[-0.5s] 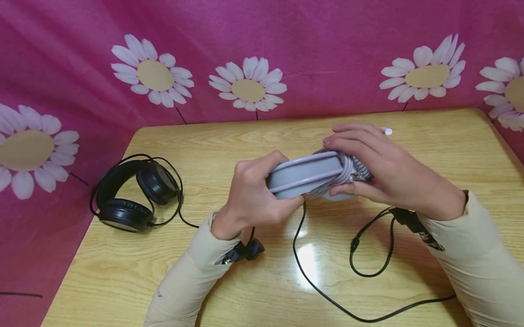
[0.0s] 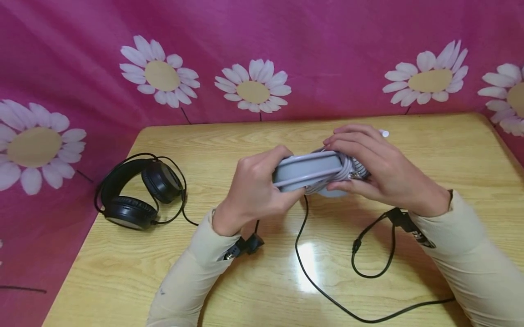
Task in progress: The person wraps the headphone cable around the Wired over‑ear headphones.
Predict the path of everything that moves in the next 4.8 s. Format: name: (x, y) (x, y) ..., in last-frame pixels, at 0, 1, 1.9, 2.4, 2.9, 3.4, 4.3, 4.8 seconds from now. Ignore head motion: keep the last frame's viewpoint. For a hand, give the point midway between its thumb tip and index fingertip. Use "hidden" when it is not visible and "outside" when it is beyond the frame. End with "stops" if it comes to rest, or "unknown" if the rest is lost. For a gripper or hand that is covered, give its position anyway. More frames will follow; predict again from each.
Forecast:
white over-ear headphones with cable: (323, 170) (324, 139) (328, 122) (296, 118) (272, 130) (260, 140) (252, 145) (251, 145)
left hand: (302, 173) (271, 128) (294, 139) (271, 128) (252, 133) (238, 134) (230, 135) (229, 135)
right hand: (330, 166) (358, 128) (361, 113) (328, 114) (301, 124) (284, 133) (274, 142) (274, 141)

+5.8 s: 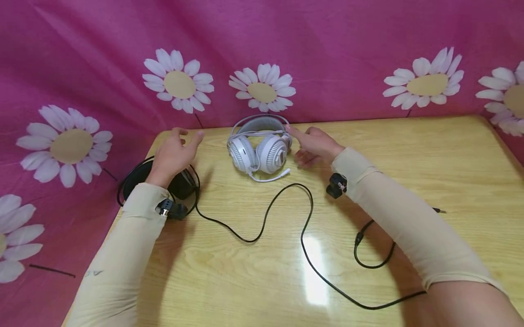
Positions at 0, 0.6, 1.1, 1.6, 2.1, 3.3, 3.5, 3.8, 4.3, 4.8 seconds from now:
black over-ear headphones with cable: (156, 184) (156, 184) (166, 189) (164, 190) (166, 188) (168, 179) (169, 179) (167, 179) (174, 182) (186, 185)
left hand: (201, 134) (168, 150) (162, 171) (171, 173) (179, 168) (169, 170) (156, 168) (148, 174) (160, 180) (176, 187)
right hand: (297, 136) (302, 137) (290, 148) (278, 164) (269, 175) (263, 187) (262, 187) (257, 190) (229, 184) (214, 179)

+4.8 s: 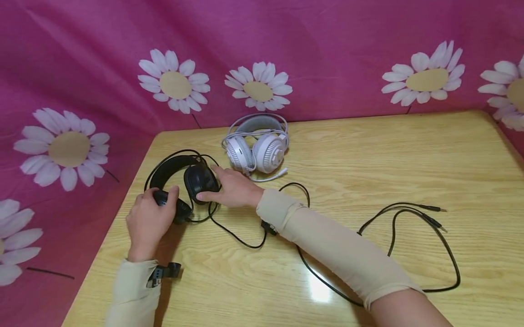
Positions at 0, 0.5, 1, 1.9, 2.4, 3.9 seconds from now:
black over-ear headphones with cable: (182, 186) (188, 189) (199, 197) (242, 212) (263, 216) (312, 217)
left hand: (173, 188) (184, 192) (186, 202) (225, 232) (244, 247) (277, 248)
right hand: (210, 180) (215, 180) (229, 186) (265, 187) (289, 190) (334, 189)

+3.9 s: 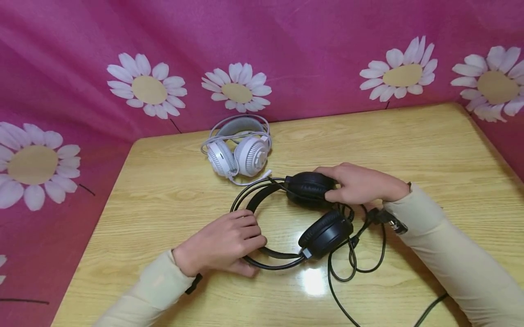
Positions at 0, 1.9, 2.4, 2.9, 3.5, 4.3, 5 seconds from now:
black over-ear headphones with cable: (296, 219) (331, 165) (312, 136) (292, 117) (287, 107) (275, 101) (239, 101)
left hand: (262, 253) (281, 202) (258, 171) (224, 160) (203, 160) (191, 162) (175, 151)
right hand: (317, 189) (375, 118) unknown

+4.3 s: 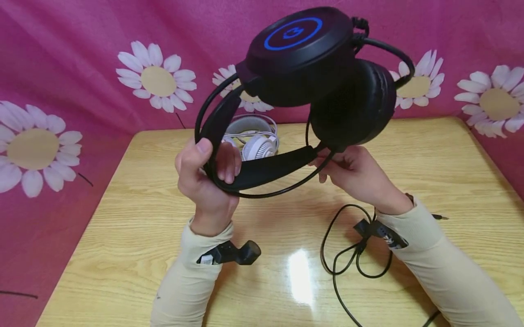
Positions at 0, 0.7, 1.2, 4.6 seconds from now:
black over-ear headphones with cable: (299, 100) (262, 98) (243, 95) (285, 123)
left hand: (215, 156) (197, 144) (187, 136) (256, 134)
right hand: (320, 166) (324, 165) (329, 171) (435, 182)

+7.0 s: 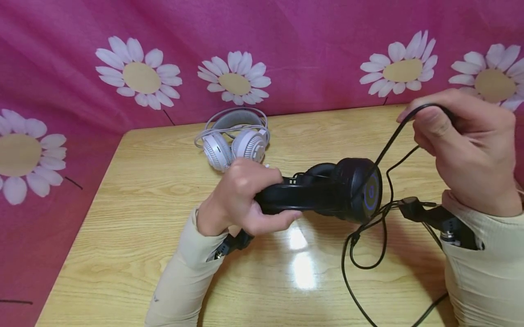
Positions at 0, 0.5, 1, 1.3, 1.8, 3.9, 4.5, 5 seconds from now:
black over-ear headphones with cable: (325, 193) (331, 207) (339, 226) (354, 218) (357, 224) (306, 122) (267, 100) (233, 89)
left hand: (288, 204) (290, 222) (288, 238) (288, 242) (291, 250) (241, 181) (212, 151) (184, 140)
right hand: (408, 115) (379, 121) (359, 136) (354, 137) (345, 141) unknown

